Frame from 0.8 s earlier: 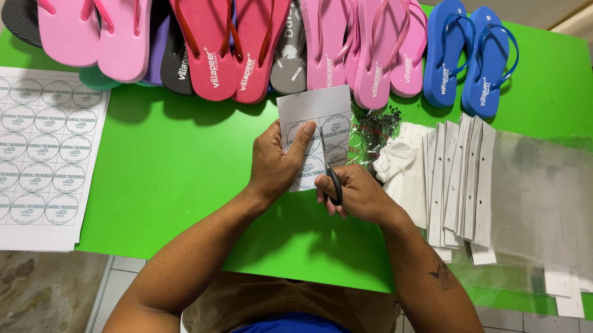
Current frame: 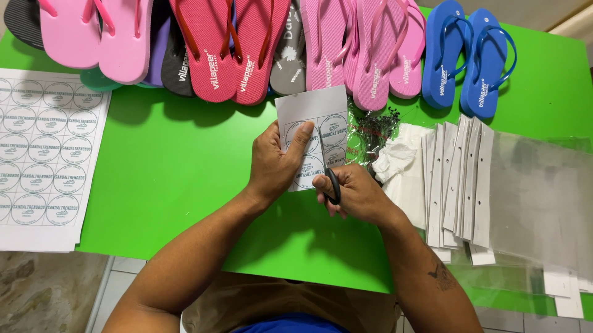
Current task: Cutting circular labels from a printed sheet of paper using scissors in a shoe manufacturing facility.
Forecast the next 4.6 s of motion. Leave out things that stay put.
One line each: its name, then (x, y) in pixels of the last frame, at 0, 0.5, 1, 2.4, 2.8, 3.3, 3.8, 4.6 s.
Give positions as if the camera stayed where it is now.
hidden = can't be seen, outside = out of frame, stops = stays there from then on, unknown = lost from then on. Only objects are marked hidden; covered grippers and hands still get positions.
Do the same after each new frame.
small printed label sheet: (314, 137) (314, 136) (319, 147) (317, 145) (317, 144) (319, 149) stops

